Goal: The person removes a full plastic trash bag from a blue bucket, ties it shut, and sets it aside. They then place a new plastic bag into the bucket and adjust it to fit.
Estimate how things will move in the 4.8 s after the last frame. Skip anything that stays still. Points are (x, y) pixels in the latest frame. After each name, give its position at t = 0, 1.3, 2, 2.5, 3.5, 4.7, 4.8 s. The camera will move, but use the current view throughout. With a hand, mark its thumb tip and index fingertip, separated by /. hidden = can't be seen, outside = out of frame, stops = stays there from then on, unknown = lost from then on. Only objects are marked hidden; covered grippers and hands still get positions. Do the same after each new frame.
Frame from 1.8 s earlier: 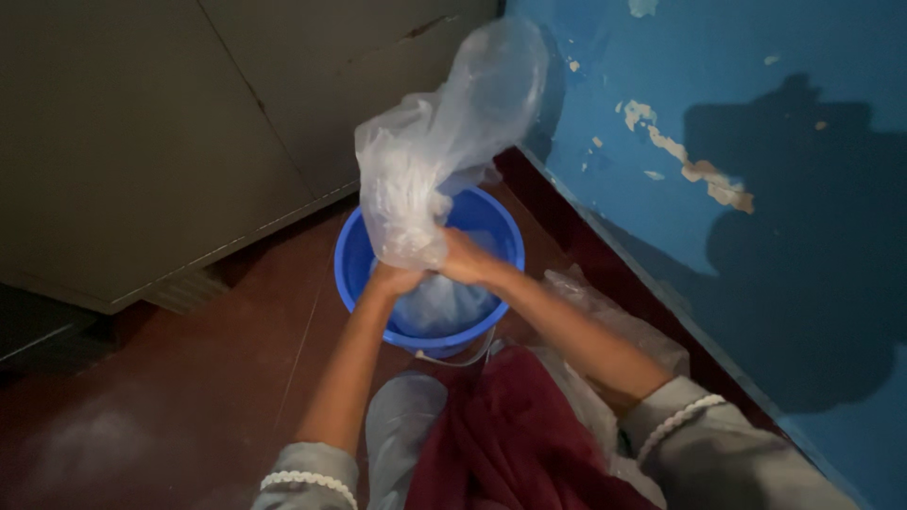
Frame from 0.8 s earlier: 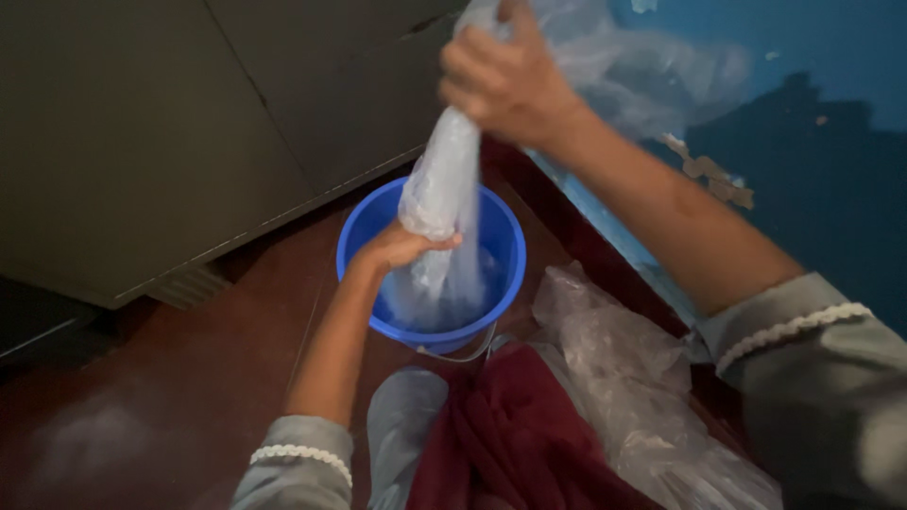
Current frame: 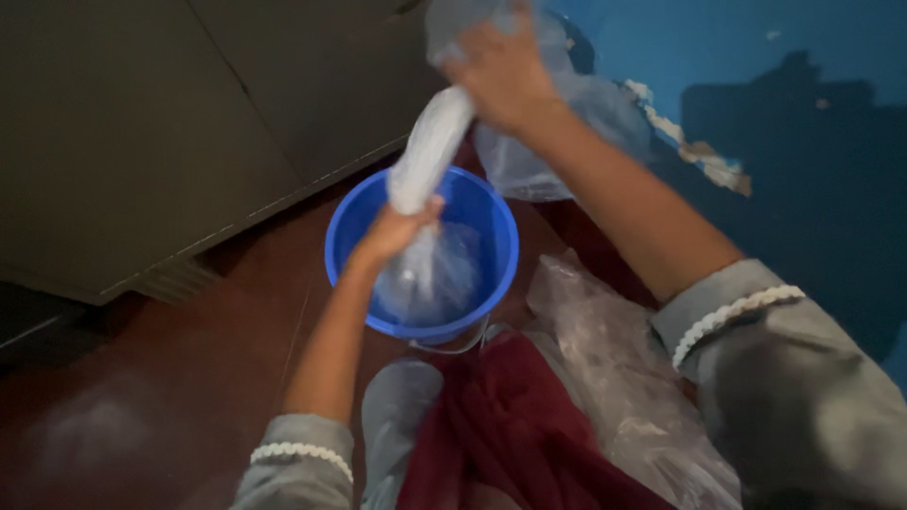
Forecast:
filled clear trash bag with blue contents: (425, 255) (426, 249) (432, 230) (426, 230) (440, 235) stops
left hand: (441, 203)/(438, 206) (455, 227)/(451, 219) (420, 135)/(396, 105) (433, 163)/(384, 186) (362, 169)/(430, 169) (367, 169)/(454, 176) (363, 172)/(448, 172)
right hand: (458, 93)/(437, 56) (439, 100)/(440, 94) (471, 161)/(466, 158) (481, 165)/(480, 154) (469, 166)/(467, 164) (462, 216)/(467, 200) (458, 213)/(462, 200)

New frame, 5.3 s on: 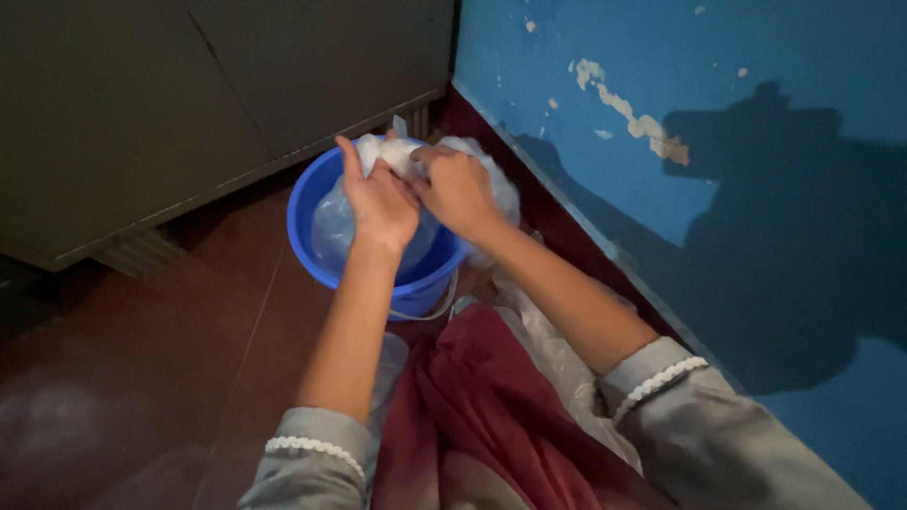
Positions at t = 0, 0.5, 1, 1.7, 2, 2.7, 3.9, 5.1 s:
filled clear trash bag with blue contents: (397, 213) (387, 219) (389, 227) (394, 236) (390, 239) (390, 239) (387, 238) (388, 249)
left hand: (335, 136)/(404, 124) (367, 143)/(410, 137) (390, 167)/(403, 161) (394, 182)/(399, 186) (396, 184)/(398, 187) (393, 186)/(387, 194) (374, 184)/(345, 191) (366, 187)/(350, 150)
right hand: (409, 175)/(415, 160) (404, 173)/(416, 157) (410, 171)/(411, 158) (405, 188)/(409, 181) (404, 194)/(409, 191) (391, 190)/(394, 185) (374, 198)/(381, 193) (377, 198)/(372, 160)

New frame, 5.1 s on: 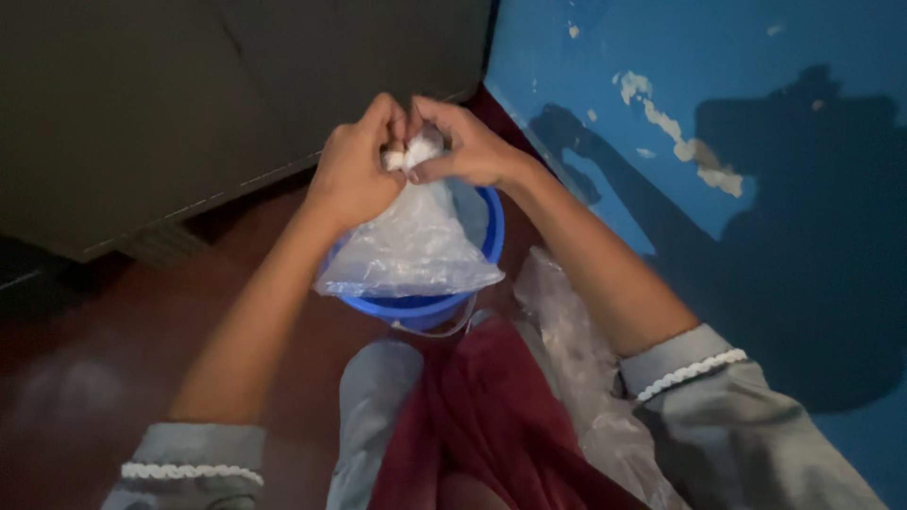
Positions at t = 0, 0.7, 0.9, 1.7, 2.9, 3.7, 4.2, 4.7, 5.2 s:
left hand: (402, 170)/(391, 131) (387, 161)/(372, 117) (390, 147)/(364, 107) (408, 159)/(393, 113) (396, 141)/(398, 107) (414, 115)/(408, 94) (418, 151)/(419, 137) (410, 124)/(394, 107) (418, 167)/(417, 167)
right hand: (412, 181)/(410, 144) (424, 179)/(415, 150) (411, 176)/(426, 156) (441, 178)/(423, 153) (386, 168)/(397, 143) (390, 161)/(400, 130) (402, 195)/(409, 154) (372, 160)/(380, 146) (382, 169)/(390, 163)

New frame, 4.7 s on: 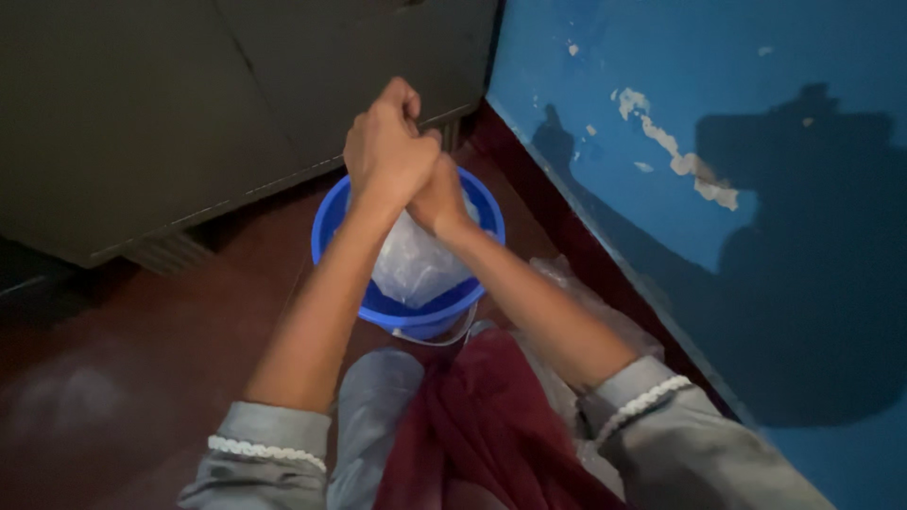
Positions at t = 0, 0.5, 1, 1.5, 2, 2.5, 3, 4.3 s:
filled clear trash bag with blue contents: (418, 248) (413, 243) (434, 241) (434, 238) (443, 249) (417, 219) (437, 238) (181, 223)
left hand: (427, 136)/(413, 120) (433, 178)/(432, 178) (406, 163)/(392, 129) (457, 192)/(437, 163) (455, 199)/(449, 185) (439, 187)/(424, 199) (446, 175)/(440, 170) (100, 295)/(156, 272)
right hand: (388, 170)/(396, 157) (396, 179)/(404, 173) (410, 204)/(415, 176) (410, 170)/(420, 160) (448, 209)/(445, 194) (430, 266)/(423, 249) (423, 197)/(408, 184) outside

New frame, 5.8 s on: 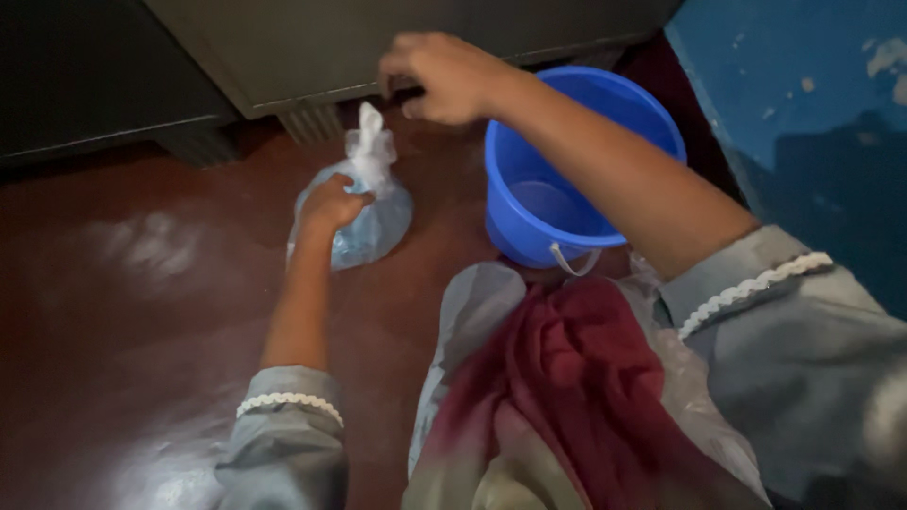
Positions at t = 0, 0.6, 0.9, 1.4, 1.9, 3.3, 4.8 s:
filled clear trash bag with blue contents: (354, 213) (375, 209) stops
blue plastic bucket: (574, 170) (586, 162) (585, 155) (600, 139) (616, 119) (640, 142) (640, 142)
empty clear plastic bag: (687, 375) (687, 375) (687, 375) (687, 375) (687, 375) (687, 375) (808, 306)
left hand: (374, 197)/(347, 181) (533, 140)/(488, 107) (533, 149)/(498, 106) (532, 149)/(508, 100) (545, 137)/(528, 76) (615, 135)/(594, 97) (752, 221)/(786, 179)
right hand: (411, 116)/(393, 91) (630, 168)/(624, 145) (685, 178)/(691, 138) (691, 152)/(685, 112) (690, 131)/(685, 95) (723, 178)/(728, 168) (868, 165)/(865, 150)

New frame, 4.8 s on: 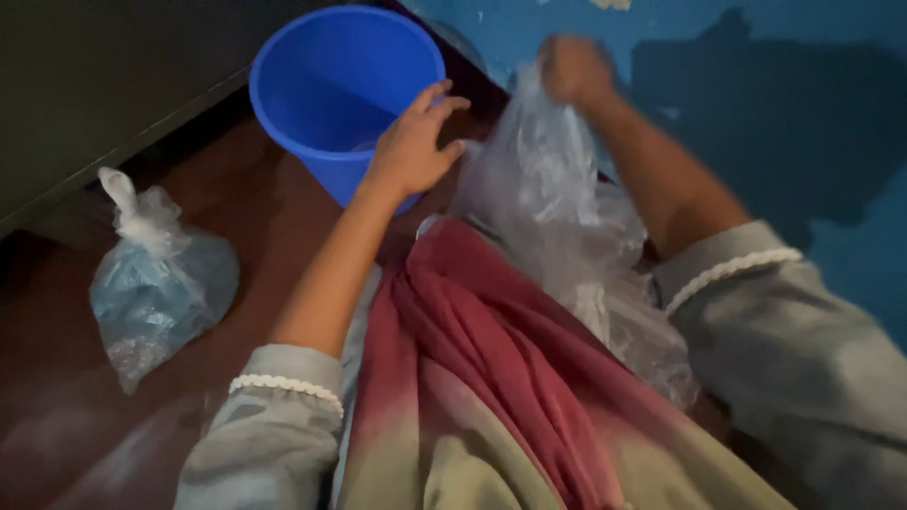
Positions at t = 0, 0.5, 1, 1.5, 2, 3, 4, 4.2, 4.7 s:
empty clear plastic bag: (553, 198) (569, 141) (606, 6) (311, 37) (234, 49) outside (244, 39) (249, 40) (330, 73)
left hand: (460, 148)/(464, 102) (470, 94)/(412, 24) (371, 37)/(390, 56) outside outside outside outside outside (303, 132)/(309, 111)

